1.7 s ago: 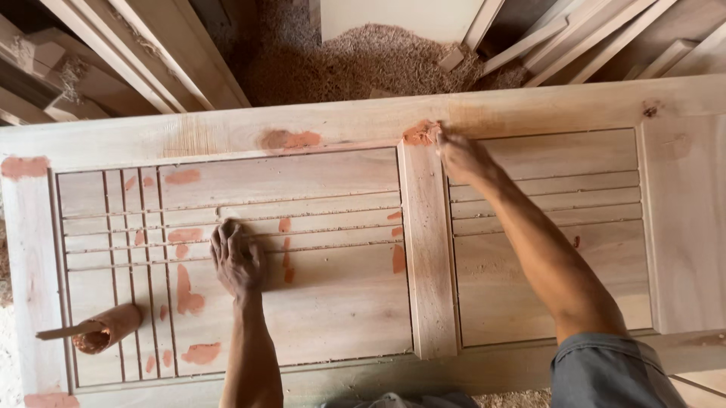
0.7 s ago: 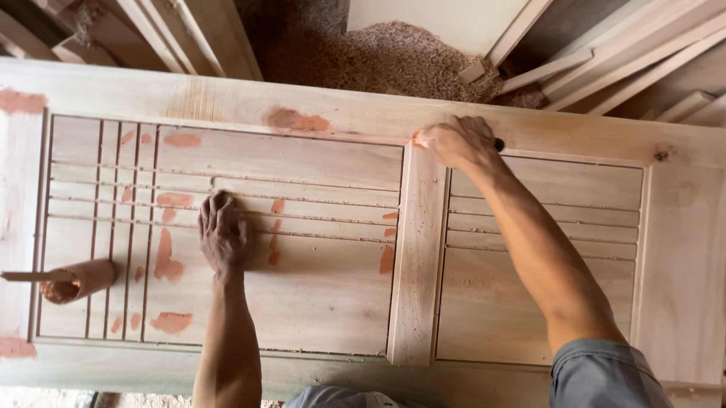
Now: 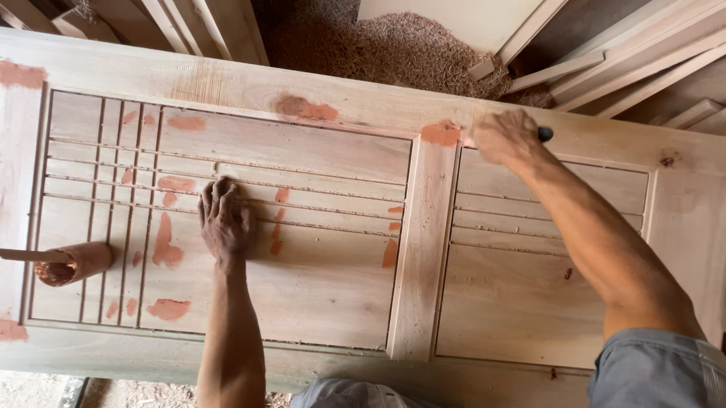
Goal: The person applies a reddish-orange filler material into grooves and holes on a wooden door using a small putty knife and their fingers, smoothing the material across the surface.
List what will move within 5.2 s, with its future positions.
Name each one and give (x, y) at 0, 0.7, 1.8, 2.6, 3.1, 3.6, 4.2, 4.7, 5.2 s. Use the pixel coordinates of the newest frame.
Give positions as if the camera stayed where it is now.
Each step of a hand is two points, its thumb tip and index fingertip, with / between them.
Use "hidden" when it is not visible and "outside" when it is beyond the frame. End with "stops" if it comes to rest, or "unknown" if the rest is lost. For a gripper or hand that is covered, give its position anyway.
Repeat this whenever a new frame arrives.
putty knife with blue and black handle: (499, 135) (486, 128) (476, 361) (479, 405) (437, 336) (421, 304) (455, 331) (499, 319) (543, 267)
left hand: (243, 200)/(235, 185) (243, 199)/(235, 185) (426, 377)/(437, 349) outside (370, 396)/(367, 385) (348, 364)/(351, 355) (338, 359)/(343, 356) (390, 365)/(384, 372) (474, 241)/(477, 214)
right hand: (491, 133)/(485, 145) (471, 128)/(472, 134) (491, 344)/(467, 335) (498, 393)/(473, 376) (422, 343)/(430, 344) (403, 324)/(421, 317) (441, 324)/(440, 320) (504, 301)/(488, 302) (548, 249)/(530, 255)

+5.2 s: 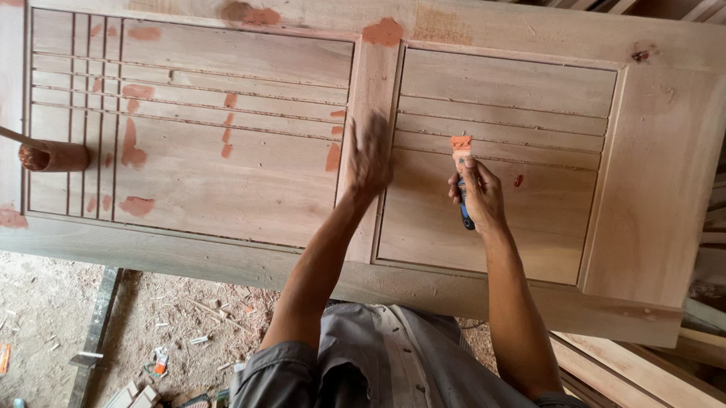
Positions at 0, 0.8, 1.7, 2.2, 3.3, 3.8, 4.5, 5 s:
putty knife with blue and black handle: (464, 181) (432, 165) (429, 188) (427, 184) (418, 123) (415, 118) (429, 129) (452, 207)
left hand: (406, 161)/(404, 130) (377, 202)/(350, 167) (371, 209)/(346, 173) (370, 213)/(346, 175) (369, 208)/(344, 171) (371, 208)/(345, 171) (370, 208)/(345, 170) (375, 209)/(351, 169)
right hand: (467, 160)/(453, 171) (406, 161)/(406, 143) (404, 172)/(410, 179) (412, 167)/(413, 175) (411, 125)/(408, 125) (409, 119)/(403, 109) (418, 116)/(411, 115) (449, 206)/(443, 192)

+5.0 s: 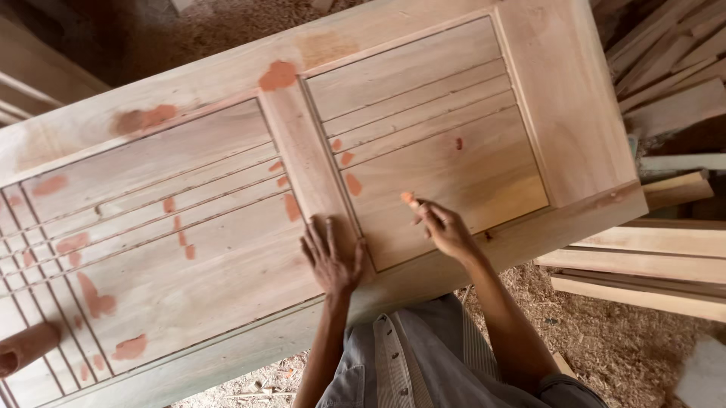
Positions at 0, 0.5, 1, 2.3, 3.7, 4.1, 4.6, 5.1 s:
putty knife with blue and black handle: (424, 211) (515, 164) (504, 174) (470, 151) (471, 131) (530, 167) (571, 263) (622, 244)
left hand: (362, 242)/(325, 219) (378, 246)/(348, 224) (378, 246)/(347, 223) (379, 245)/(348, 224) (379, 248)/(346, 226) (375, 248)/(340, 224) (477, 262)/(470, 234) (574, 229)/(578, 200)
right hand: (422, 211)/(411, 202) (496, 168)/(482, 152) (487, 160)/(480, 158) (465, 143)/(457, 133) (468, 129)/(466, 137) (515, 162)/(507, 139) (577, 251)/(568, 234) (632, 231)/(610, 234)

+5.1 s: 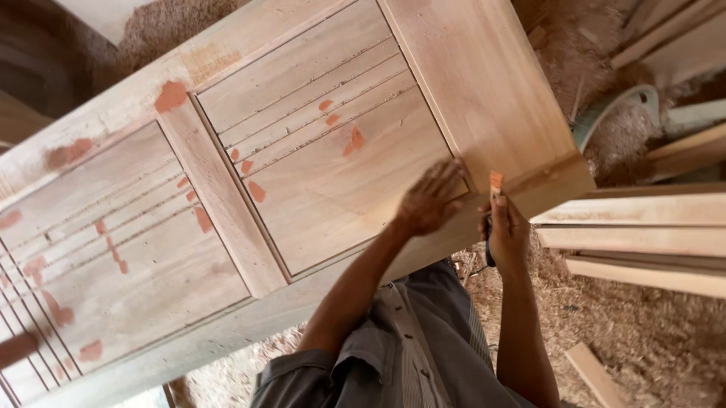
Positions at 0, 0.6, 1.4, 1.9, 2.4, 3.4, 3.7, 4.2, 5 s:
putty knife with blue and black handle: (493, 215) (575, 97) (415, 130) (379, 126) (417, 110) (414, 112) (412, 115) (427, 116) (447, 104)
left hand: (457, 202)/(458, 170) (526, 164)/(512, 130) (363, 242)/(342, 277) (384, 245)/(384, 239) (381, 251)/(390, 242) (386, 238)/(395, 238) (385, 238)/(395, 236) (385, 241)/(394, 240) (382, 243)/(389, 238)
right hand: (499, 200)/(485, 205) (583, 83)/(563, 97) (407, 146)/(394, 141) (380, 146)/(368, 150) (417, 130)/(407, 143) (407, 119)/(414, 111) (407, 123)/(420, 116) (423, 121)/(427, 113) (434, 124)/(433, 122)

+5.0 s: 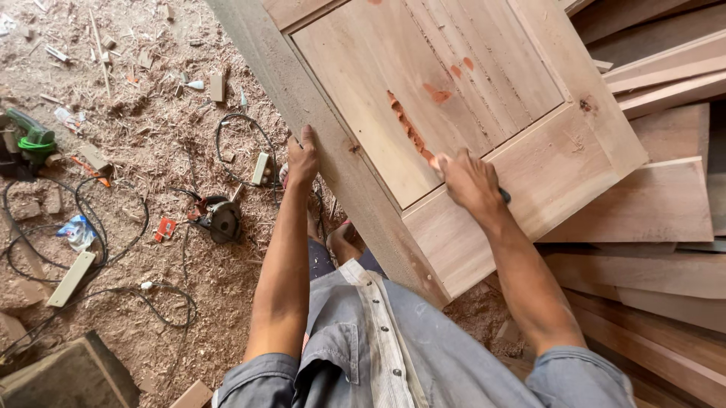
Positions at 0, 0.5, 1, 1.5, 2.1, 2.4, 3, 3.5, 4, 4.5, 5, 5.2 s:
putty knife with blue and black handle: (467, 178) (466, 189) (437, 132) (446, 126) (443, 159) (432, 175) (385, 143) (385, 146) (384, 115) (382, 113) (380, 143) (375, 148)
left hand: (305, 126)/(303, 133) (306, 120)/(304, 129) (303, 120)/(298, 126) (301, 120)/(298, 124) (299, 118)/(302, 121) (301, 114)/(303, 118) (302, 118)/(304, 125) (303, 121)/(302, 124) (304, 116)/(300, 119) (304, 116)/(301, 119) (300, 122)/(294, 123) (300, 124)/(296, 125)
right hand: (448, 169)/(447, 167) (450, 181)/(442, 175) (415, 129)/(414, 136) (408, 114)/(410, 113) (421, 153)/(418, 158) (417, 173)/(416, 167) (359, 143)/(347, 134) (355, 148)/(359, 146) (356, 129)/(345, 121) (360, 122)/(343, 118) (358, 142)/(347, 128) (361, 138)/(345, 123)

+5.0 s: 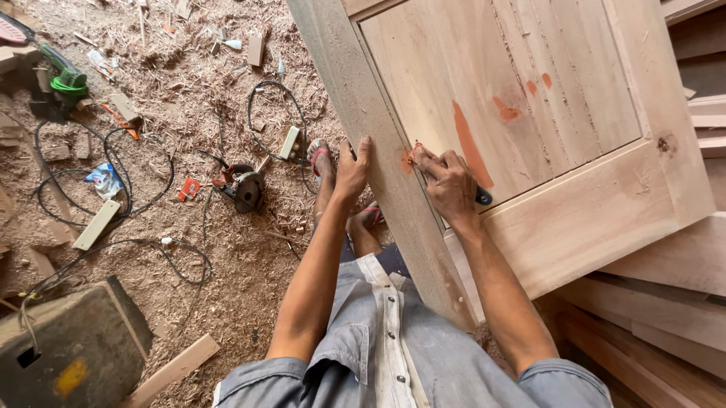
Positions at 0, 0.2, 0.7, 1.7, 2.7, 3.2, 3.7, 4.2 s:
putty knife with blue and black handle: (447, 175) (442, 179) (442, 194) (551, 275) (551, 189) (558, 181) (544, 155) (549, 160)
left hand: (367, 141)/(356, 139) (367, 142)/(357, 142) (365, 138)/(356, 136) (422, 146)/(401, 121) (598, 102)/(625, 85) (536, 39)/(558, 24) (503, 11)/outside (504, 8)/outside
right hand: (423, 169)/(416, 154) (427, 167)/(415, 149) (423, 172)/(420, 159) (548, 265)/(561, 244) (561, 185)/(559, 177) (550, 163)/(564, 150) (546, 150)/(547, 142) (555, 139)/(553, 136)

